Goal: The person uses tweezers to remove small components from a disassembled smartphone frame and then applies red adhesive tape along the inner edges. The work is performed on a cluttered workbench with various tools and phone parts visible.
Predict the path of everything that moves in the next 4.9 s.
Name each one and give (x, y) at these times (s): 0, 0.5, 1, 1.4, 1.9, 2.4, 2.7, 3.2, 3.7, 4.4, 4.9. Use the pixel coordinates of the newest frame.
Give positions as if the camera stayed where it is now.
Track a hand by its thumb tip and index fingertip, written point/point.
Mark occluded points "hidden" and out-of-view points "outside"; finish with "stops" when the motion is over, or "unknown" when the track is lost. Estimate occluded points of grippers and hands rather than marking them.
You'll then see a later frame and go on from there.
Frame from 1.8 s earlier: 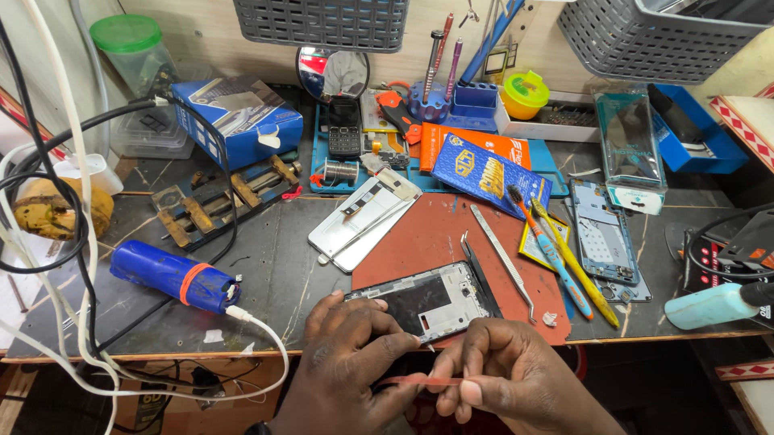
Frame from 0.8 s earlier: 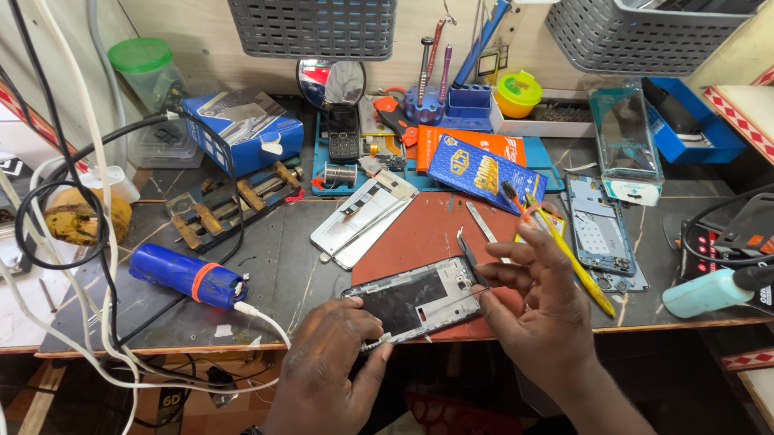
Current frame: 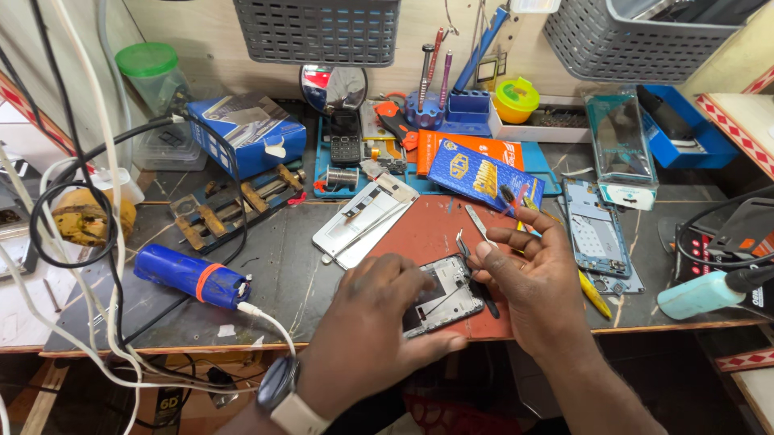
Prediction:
smartphone frame with black centre: (421, 300) (407, 307) (400, 303) (407, 303) (419, 306) (415, 302) stops
red adhesive tape strip: hidden hidden (384, 350) (415, 333) (441, 328) (439, 328) (434, 327) (434, 329) (439, 332) (431, 329) (432, 330)
left hand: (448, 334)/(425, 287) (389, 346)/(399, 332) (372, 329)/(394, 330) (401, 344)/(390, 340) (410, 335)/(389, 336) stops
right hand: (486, 250)/(516, 215) (514, 291)/(533, 254) (438, 333)/(441, 334) (453, 317)/(449, 326) (469, 313)/(482, 328) (470, 320)/(492, 331) (466, 318)/(488, 323) (464, 321)/(485, 321) (483, 316)/(494, 317) (456, 345)/(463, 321) (453, 357)/(456, 324)

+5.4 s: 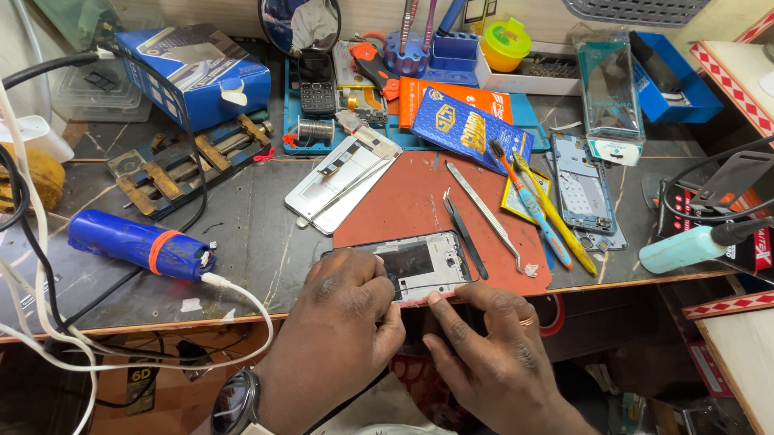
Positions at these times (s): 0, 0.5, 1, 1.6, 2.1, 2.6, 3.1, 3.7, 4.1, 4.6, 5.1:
red adhesive tape strip: (417, 301) (405, 305) (396, 311) (394, 313) (386, 316) (377, 311) (372, 315) (372, 315) (370, 315) (378, 315) (383, 313)
left hand: (399, 312)/(379, 316) (380, 330)/(378, 317) (381, 336)/(365, 328) (364, 332)/(376, 308) (354, 335)/(378, 307) (338, 337)/(358, 304) (339, 337)/(362, 301) (340, 335)/(364, 305) (344, 333)/(366, 305) (344, 332)/(371, 308) (344, 333)/(372, 311)
right hand: (430, 342)/(434, 298) (406, 350)/(408, 306) (404, 353)/(407, 309) (407, 355)/(411, 310) (400, 365)/(402, 314) (372, 370)/(377, 315) (352, 386)/(370, 320) (373, 345)/(384, 310) (383, 331)/(372, 313) (376, 347)/(365, 324) (390, 334)/(374, 315)

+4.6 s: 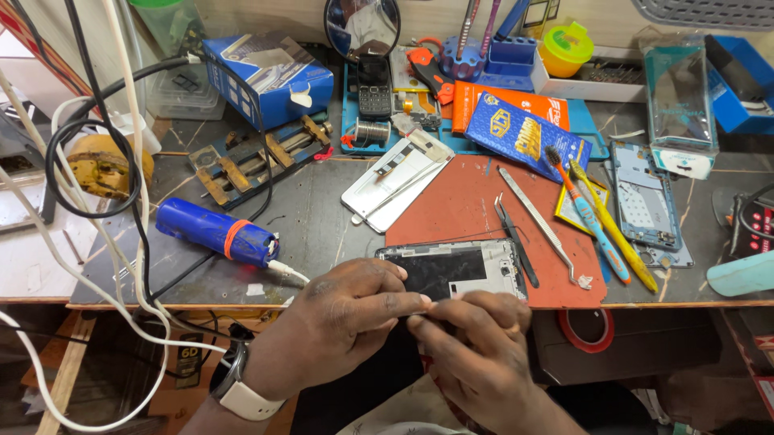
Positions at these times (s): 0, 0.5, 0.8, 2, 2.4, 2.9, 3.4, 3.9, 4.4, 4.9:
smartphone frame with black centre: (450, 273) (447, 273) (449, 272) (461, 271) (450, 241) (449, 233) (445, 230) (449, 229) stops
red adhesive tape strip: (429, 308) (433, 307) (434, 305) (476, 301) (479, 256) (467, 255) (465, 249) (467, 248) (472, 246) (474, 245)
long silver bent-tip tweezers: (537, 219) (537, 219) (537, 219) (553, 221) (702, 270) (580, 342) (541, 321) (534, 321) (534, 315) (533, 315)
left hand: (396, 322)/(424, 300) (396, 322)/(425, 303) (396, 326)/(428, 306) (402, 321)/(421, 305) (433, 304)/(435, 293) (429, 307)/(419, 288) (424, 298)/(418, 285) (428, 293)/(419, 286) stops
right hand: (425, 339)/(416, 315) (438, 329)/(425, 308) (421, 328)/(417, 311) (578, 248)/(576, 231) (640, 299)/(636, 278) (521, 342)/(524, 322) (482, 320)/(491, 300) (474, 320)/(486, 305) (472, 314)/(478, 300) (470, 312)/(472, 301)

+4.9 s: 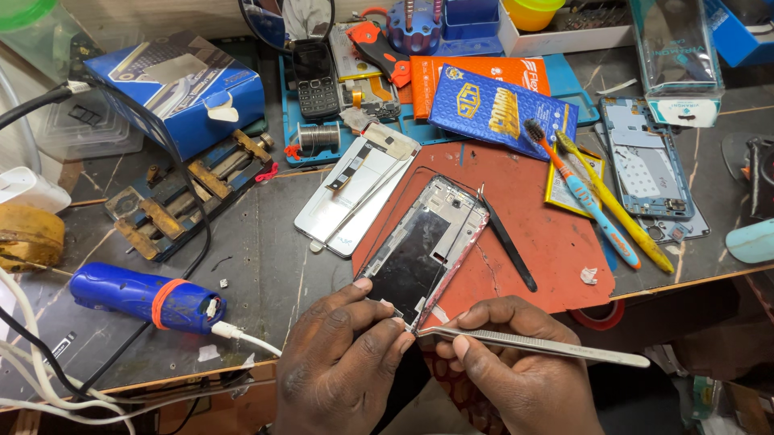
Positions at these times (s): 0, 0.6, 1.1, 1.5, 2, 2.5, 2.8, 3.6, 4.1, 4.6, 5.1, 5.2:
smartphone frame with black centre: (426, 250) (425, 250) (425, 251) (428, 263) (421, 276) (417, 284) (418, 283) (419, 279) (433, 268) (421, 300) (421, 300) (424, 293)
red adhesive tape strip: (452, 271) (451, 272) (451, 273) (450, 284) (444, 295) (445, 304) (447, 302) (449, 297) (475, 278) (465, 312) stops
long silver bent-tip tweezers: (535, 344) (537, 354) (574, 349) (617, 243) (632, 281) (601, 304) (612, 301) (610, 289) (615, 337) (647, 412) outside (713, 398)
left hand: (412, 339)/(399, 332) (412, 340)/(398, 329) (410, 339)/(397, 330) (449, 342)/(410, 297) (428, 322)/(396, 251) (425, 333)/(402, 286) (426, 333)/(403, 288) (428, 330)/(403, 285) (469, 348)/(456, 300) (504, 405)/(511, 406) (438, 392)/(427, 399) (460, 354)/(427, 345)
right hand: (462, 342)/(462, 325) (469, 342)/(462, 328) (505, 335)/(499, 320) (554, 242)/(544, 234) (563, 262)/(566, 250) (540, 288)/(537, 273) (545, 280)/(544, 267) (546, 278)/(542, 268) (584, 345)/(582, 320) (597, 417)/(597, 393) (714, 407)/(713, 385) (643, 371)/(639, 349)

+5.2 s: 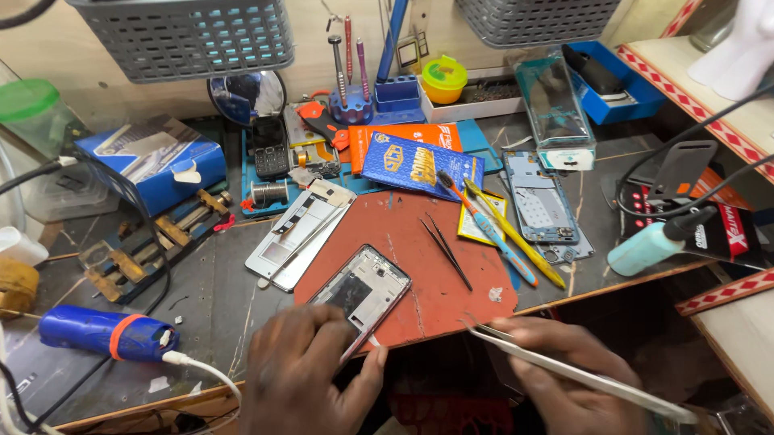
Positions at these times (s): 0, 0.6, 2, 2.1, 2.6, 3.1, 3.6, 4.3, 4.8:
smartphone frame with black centre: (346, 307) (361, 296) (364, 296) (365, 288) (373, 287) (374, 289) stops
red adhesive tape strip: (380, 319) (400, 304) (402, 312) (402, 306) hidden hidden hidden hidden hidden
long silver bent-tip tweezers: (574, 373) (499, 323) (453, 326) (454, 326) (464, 323) (465, 325) stops
left hand: (374, 355)/(347, 349) (380, 316)/(364, 310) (385, 311)/(369, 304) (388, 297)/(377, 279) (399, 284)/(385, 273) (398, 283)/(384, 270) (401, 279)/(385, 265) stops
right hand: (525, 358)/(521, 340) (471, 324)/(463, 302) (462, 349)/(443, 322) (460, 346)/(443, 321) (457, 325)/(451, 304) stops

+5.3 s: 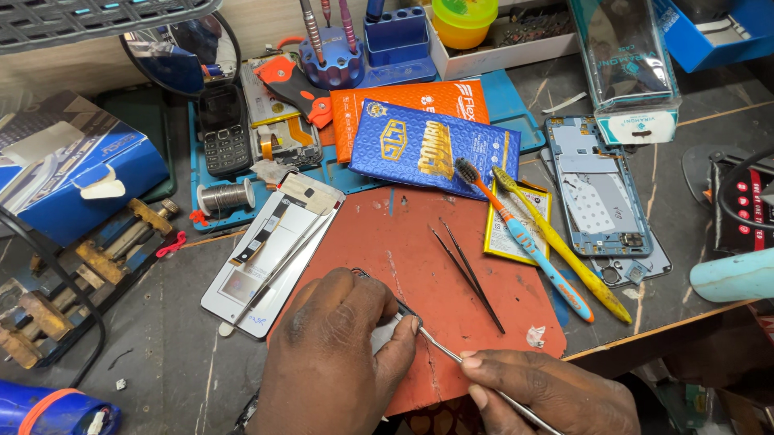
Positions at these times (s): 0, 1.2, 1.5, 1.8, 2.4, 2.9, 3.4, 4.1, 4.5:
smartphone frame with black centre: (377, 337) (377, 337) (378, 336) (378, 336) (378, 332) (338, 363) (338, 363) (338, 363) (353, 346)
red adhesive tape strip: hidden hidden hidden hidden hidden (405, 336) (405, 336) (405, 336) (428, 320)
long silver bent-tip tweezers: (501, 393) (505, 397) (505, 400) (502, 403) (543, 349) outside (436, 420) (124, 358) (137, 351)
black tweezers: (468, 275) (468, 275) (468, 275) (468, 275) (468, 275) (468, 275) (468, 275) (511, 336) (508, 343)
left hand: (411, 328)/(387, 309) (415, 330)/(387, 312) (415, 331)/(387, 312) (413, 333)/(389, 310) (410, 330)/(388, 321) outside/(425, 432) outside (126, 420)/(96, 399) (381, 425)/(372, 376)
right hand: (481, 378)/(476, 362) (481, 378)/(483, 360) (478, 380)/(479, 361) (474, 386)/(480, 363) (533, 367)/(528, 337) outside/(527, 414) (483, 418)/(490, 368) (503, 354)/(505, 318) (504, 359)/(497, 325)

